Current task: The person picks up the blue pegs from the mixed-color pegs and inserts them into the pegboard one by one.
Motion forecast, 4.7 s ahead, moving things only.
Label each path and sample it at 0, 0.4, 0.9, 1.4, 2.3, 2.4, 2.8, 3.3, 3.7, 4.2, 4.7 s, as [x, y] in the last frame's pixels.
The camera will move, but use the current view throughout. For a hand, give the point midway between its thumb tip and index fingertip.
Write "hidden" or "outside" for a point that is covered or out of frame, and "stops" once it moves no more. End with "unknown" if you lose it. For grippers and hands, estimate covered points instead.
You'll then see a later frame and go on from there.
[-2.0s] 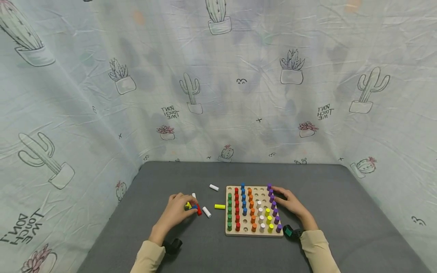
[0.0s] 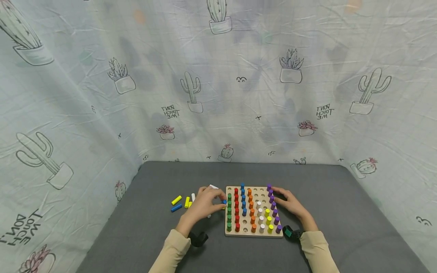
blue wooden peg: [223, 202] [228, 202] [234, 201] [241, 204] [246, 214] [246, 214] [246, 218] stops
left hand: [224, 205] [229, 205] [233, 206] [240, 208] [247, 217] [247, 218] [246, 221] [246, 222] [246, 223] [246, 223] [244, 219]

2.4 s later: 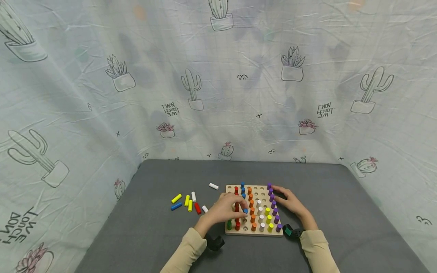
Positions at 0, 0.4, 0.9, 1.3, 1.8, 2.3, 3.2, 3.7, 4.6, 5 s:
left hand: [245, 215] [245, 218] [244, 219] [245, 220] [244, 220] [243, 216] [229, 209] [221, 208] [206, 205] [200, 205]

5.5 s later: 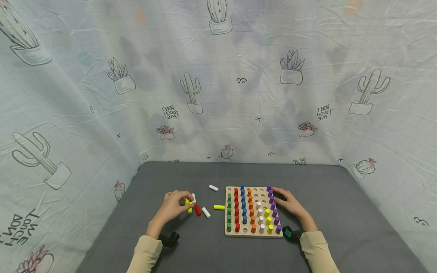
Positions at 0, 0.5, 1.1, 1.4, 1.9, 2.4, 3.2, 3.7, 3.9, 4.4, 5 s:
blue wooden peg: hidden hidden [177, 207] [178, 207] [179, 205] [182, 201] [194, 198] [200, 197] [203, 196] [210, 197] [219, 198]
left hand: [190, 206] [181, 206] [178, 209] [178, 209] [179, 207] [181, 203] [193, 201] [199, 200] [202, 200] [210, 200] [219, 202]

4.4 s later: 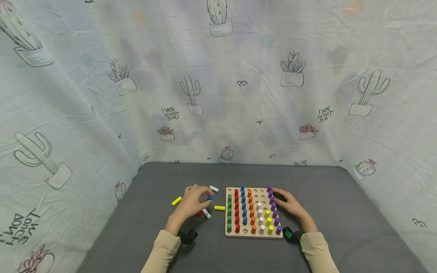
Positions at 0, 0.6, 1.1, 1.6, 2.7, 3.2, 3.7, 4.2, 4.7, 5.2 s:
blue wooden peg: [210, 198] [219, 199] [223, 200] [227, 203] [242, 211] [245, 217] [246, 222] [246, 226] stops
left hand: [210, 201] [219, 202] [223, 204] [227, 206] [240, 215] [244, 221] [246, 227] [246, 230] stops

